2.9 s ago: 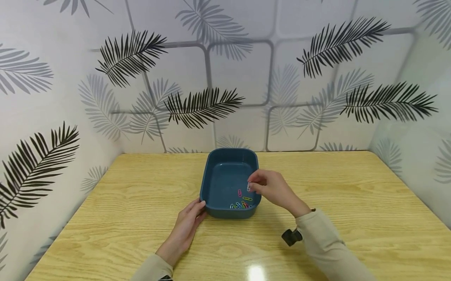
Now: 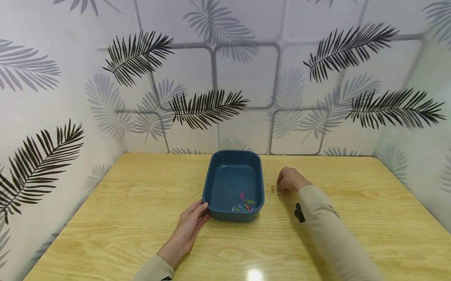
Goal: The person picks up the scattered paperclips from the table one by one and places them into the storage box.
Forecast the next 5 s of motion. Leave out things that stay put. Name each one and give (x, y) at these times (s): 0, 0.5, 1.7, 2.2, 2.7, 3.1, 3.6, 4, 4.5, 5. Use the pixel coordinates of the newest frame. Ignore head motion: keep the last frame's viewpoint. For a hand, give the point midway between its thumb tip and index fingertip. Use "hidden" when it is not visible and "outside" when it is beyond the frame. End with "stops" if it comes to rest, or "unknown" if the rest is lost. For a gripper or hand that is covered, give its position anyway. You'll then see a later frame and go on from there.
green paperclip: (277, 190) hidden (277, 197) (275, 184) (267, 178) (263, 177) (257, 179) (255, 181) hidden hidden
right hand: (277, 184) (276, 182) (276, 193) (272, 180) (265, 175) (262, 173) (256, 177) (255, 178) (254, 178) (263, 166)

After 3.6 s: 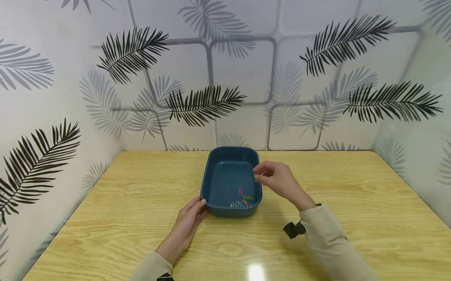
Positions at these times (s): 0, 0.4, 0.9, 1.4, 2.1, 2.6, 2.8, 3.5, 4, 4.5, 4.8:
right hand: (254, 173) (252, 174) (251, 174) (261, 163) (265, 174) (266, 177) (267, 178) (269, 185) (269, 191) (270, 189) (269, 184)

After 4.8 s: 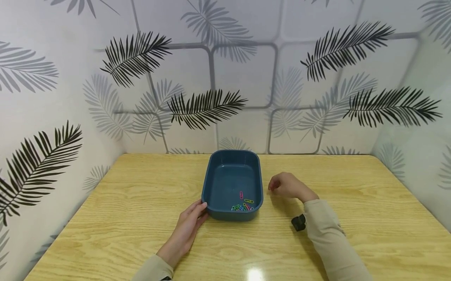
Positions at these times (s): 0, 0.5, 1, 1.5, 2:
red paperclip: (271, 191) (269, 181) (258, 177) (239, 186) (238, 189)
right hand: (269, 187) (267, 177) (257, 172) (238, 183) (237, 184)

